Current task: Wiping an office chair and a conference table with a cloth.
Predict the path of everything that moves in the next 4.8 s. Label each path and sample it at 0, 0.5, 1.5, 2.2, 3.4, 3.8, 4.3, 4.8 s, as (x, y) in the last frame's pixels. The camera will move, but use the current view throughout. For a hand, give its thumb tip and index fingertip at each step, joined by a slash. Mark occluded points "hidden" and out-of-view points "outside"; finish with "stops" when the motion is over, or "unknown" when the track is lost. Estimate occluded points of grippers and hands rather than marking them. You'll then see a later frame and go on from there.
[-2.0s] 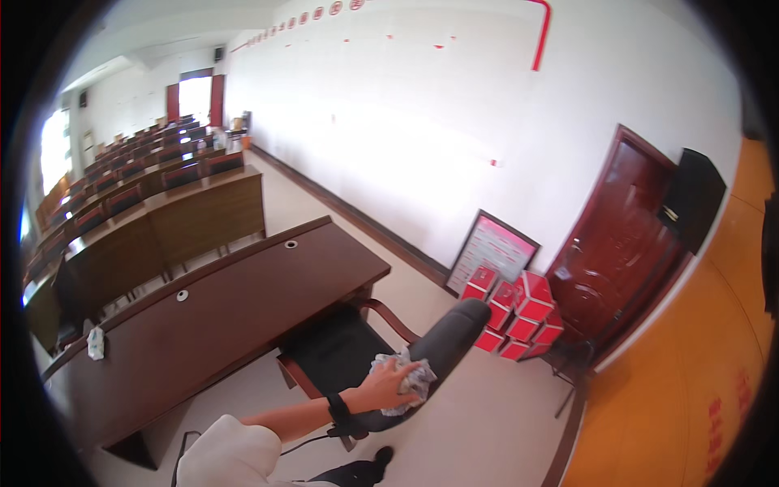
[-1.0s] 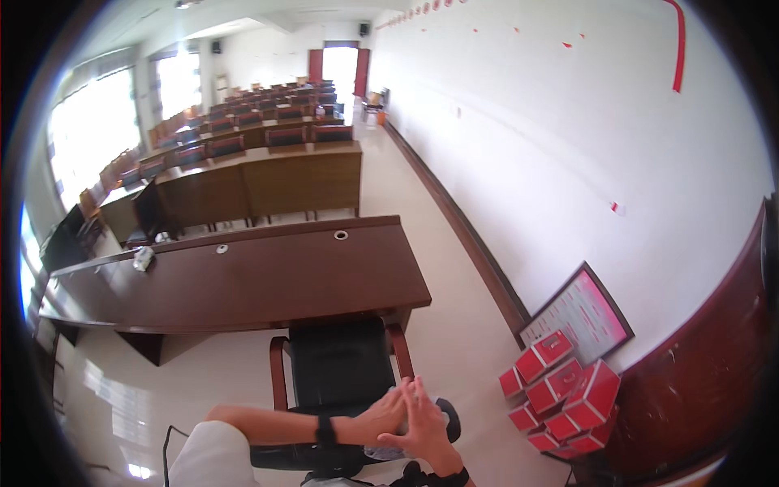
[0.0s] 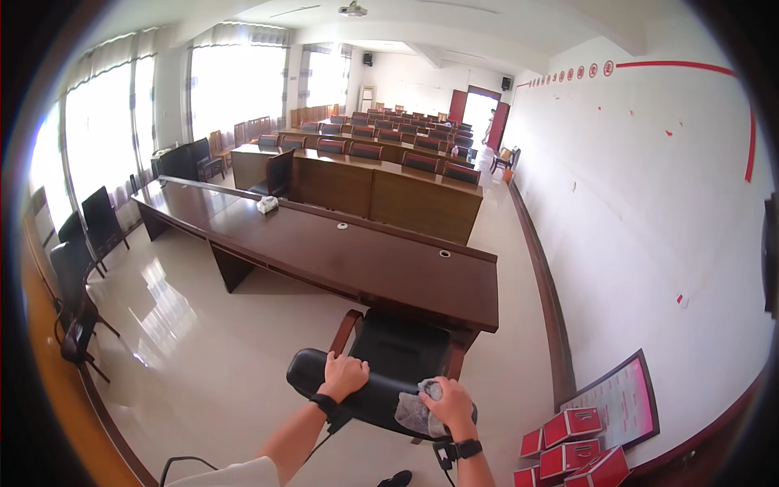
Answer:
grey cleaning cloth: (421, 409) (409, 484) (418, 462) (331, 430) (329, 448) (390, 452) (441, 465) (356, 477)
black leather office chair with wooden armrests: (392, 371) (377, 410) (364, 432) (359, 426) (358, 426) (362, 426) (364, 433) (366, 419)
left hand: (365, 361)/(356, 367) (340, 446)/(337, 434) (283, 482)/(283, 463) (279, 486)/(281, 470) (280, 479)/(282, 465) (279, 474)/(281, 463) (288, 455)/(290, 449) (288, 446)/(286, 439)
right hand: (421, 392)/(433, 381) (408, 476)/(424, 460) (413, 473)/(411, 446) (324, 438)/(326, 419) (339, 472)/(331, 449) (389, 459)/(390, 443) (433, 467)/(431, 465) outside/(350, 455)

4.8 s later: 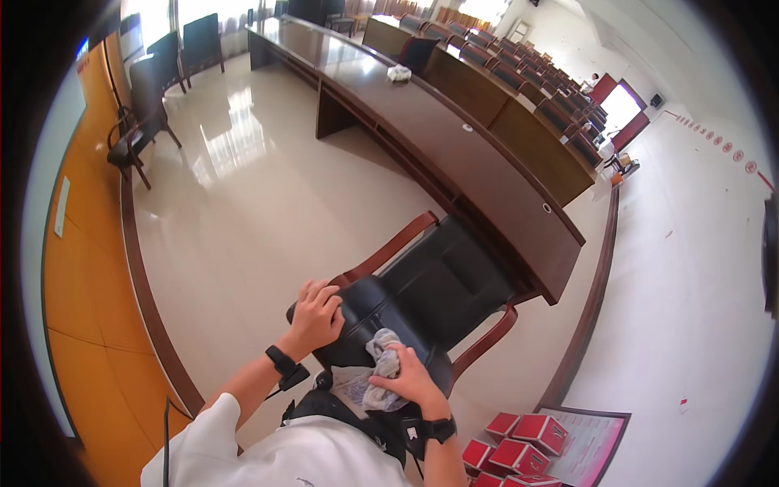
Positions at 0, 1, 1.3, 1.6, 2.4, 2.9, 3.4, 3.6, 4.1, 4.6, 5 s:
grey cleaning cloth: (381, 370) hidden hidden (504, 372) (493, 315) (462, 347) (460, 376) (458, 387) (469, 360) (483, 350) (488, 329)
black leather office chair with wooden armrests: (408, 317) (419, 346) (413, 336) (413, 331) (415, 318) (445, 332) (456, 333) (445, 362) (447, 339) (447, 325) (435, 309)
left hand: (334, 309)/(336, 301) (331, 374)/(301, 364) (311, 384)/(278, 380) (307, 396)/(275, 393) (326, 407)/(307, 428) (370, 368)/(351, 397) (424, 334)/(391, 354) (429, 348)/(398, 359) (424, 353)/(395, 358) (406, 361)/(382, 364) (379, 395)/(357, 400)
right hand: (371, 378)/(387, 346) (460, 458)/(460, 461) (478, 445)/(477, 451) (499, 365)/(499, 367) (495, 323)/(494, 307) (465, 354)/(457, 350) (431, 396)/(425, 393) (459, 369)/(453, 365) (466, 353)/(466, 349) (478, 338)/(475, 336) (482, 319)/(484, 313)

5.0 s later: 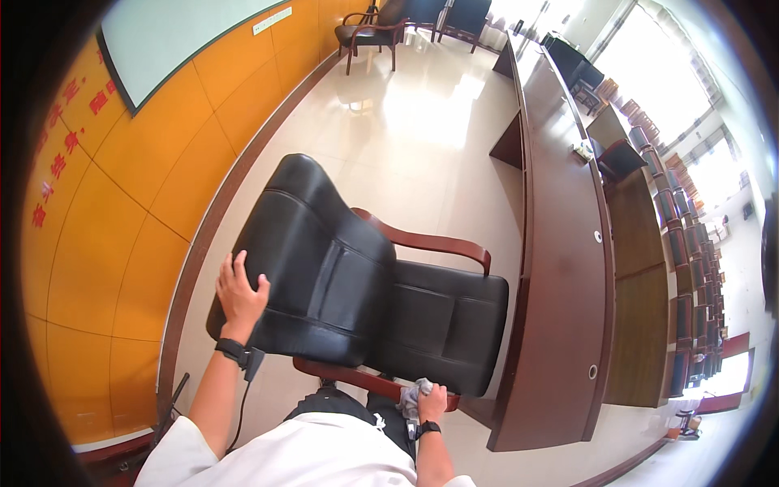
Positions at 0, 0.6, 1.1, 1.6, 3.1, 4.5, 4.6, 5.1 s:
grey cleaning cloth: (416, 398) (486, 295) (468, 352) (459, 299) (456, 318) (517, 401) (523, 394) (491, 394)
black leather office chair with wooden armrests: (371, 295) (370, 293) (358, 285) (353, 290) (346, 293) (374, 300) (376, 301) (407, 322)
left hand: (257, 273)/(240, 248) (225, 271)/(214, 248) (225, 279)/(215, 255) (235, 279)/(223, 255) (236, 281)/(221, 257) (279, 298)/(257, 249) (279, 300)/(256, 251) (310, 307)/(298, 260)
right hand: (424, 385)/(431, 384) (495, 289)/(500, 275) (463, 362)/(462, 346) (454, 305)/(454, 286) (451, 324)/(445, 313) (511, 398)/(525, 398) (514, 391)/(532, 389) (486, 414)/(518, 409)

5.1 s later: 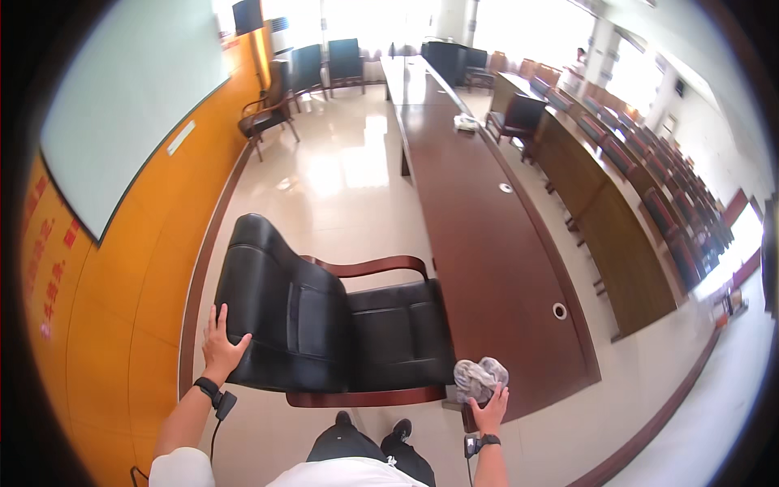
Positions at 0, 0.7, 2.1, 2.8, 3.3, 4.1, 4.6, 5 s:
grey cleaning cloth: (480, 379) (473, 389) (461, 400) (536, 364) (508, 342) (521, 390) (472, 430) (429, 331)
black leather office chair with wooden armrests: (335, 331) (363, 331) (334, 334) stops
left hand: (245, 336)/(222, 301) (283, 322)/(270, 291) (499, 404)/(484, 396) (559, 361)/(541, 359) (534, 336)/(513, 340) (540, 364)/(540, 398) (489, 404)/(481, 439) (453, 310)/(430, 322)
right hand: (470, 398)/(501, 379) outside (590, 465)/(586, 470) (620, 388)/(617, 392) (622, 335)/(618, 338) (562, 265)/(561, 269) (580, 251)/(580, 253) (606, 246)/(608, 249)

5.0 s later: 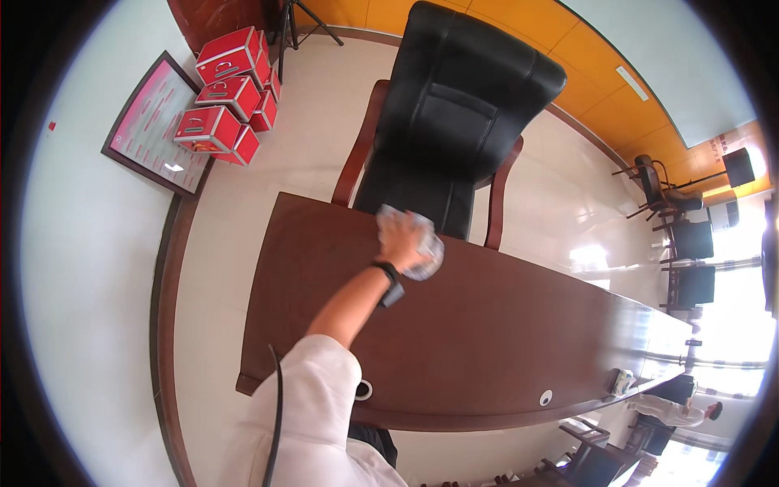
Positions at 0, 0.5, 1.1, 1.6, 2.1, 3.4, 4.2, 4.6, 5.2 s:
grey cleaning cloth: (411, 242) (420, 296) (437, 294) (360, 269) (396, 323) (441, 394) (303, 275) (286, 352) (466, 352)
left hand: (428, 256)/(424, 225) (432, 307)/(429, 284) (449, 312)/(452, 285) (368, 285)/(373, 255) (395, 349)/(416, 321) (425, 414)/(452, 387) (317, 282)/(308, 263) (303, 352)/(279, 334) (478, 361)/(479, 336)
right hand: outside (455, 443)/(453, 441) outside (453, 452)/(450, 448) (421, 472)/(418, 471) (457, 433)/(456, 431) (421, 474)/(418, 473) (452, 415)/(449, 416) (483, 443)/(479, 442)

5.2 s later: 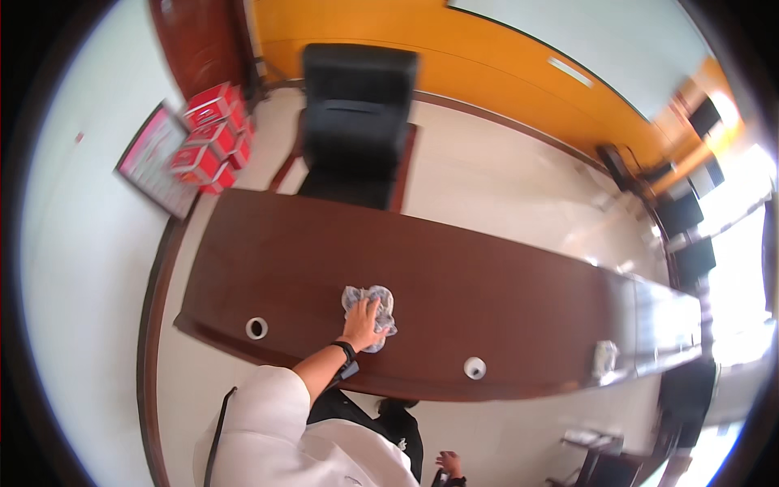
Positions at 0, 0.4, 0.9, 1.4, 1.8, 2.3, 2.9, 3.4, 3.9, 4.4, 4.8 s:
grey cleaning cloth: (370, 315) (486, 345) (302, 283) (278, 251) (454, 378) (339, 230) (385, 237) (476, 350) (309, 295) (402, 267) (485, 348)
left hand: (388, 327)/(380, 297) (478, 360)/(494, 344) (308, 297)/(295, 281) (321, 246)/(305, 236) (449, 387)/(466, 379) (350, 235)/(344, 220) (405, 243)/(401, 226) (476, 367)/(484, 347) (325, 293)/(309, 283) (419, 278)/(412, 261) (481, 364)/(492, 352)
right hand: (441, 449)/(438, 449) (467, 477)/(464, 478) (463, 446)/(460, 445) (441, 481)/(439, 481) outside (449, 466)/(447, 466) (465, 435)/(464, 436) (493, 434)/(490, 436) (504, 436)/(501, 436) (452, 485)/(447, 486) (468, 463)/(464, 464)

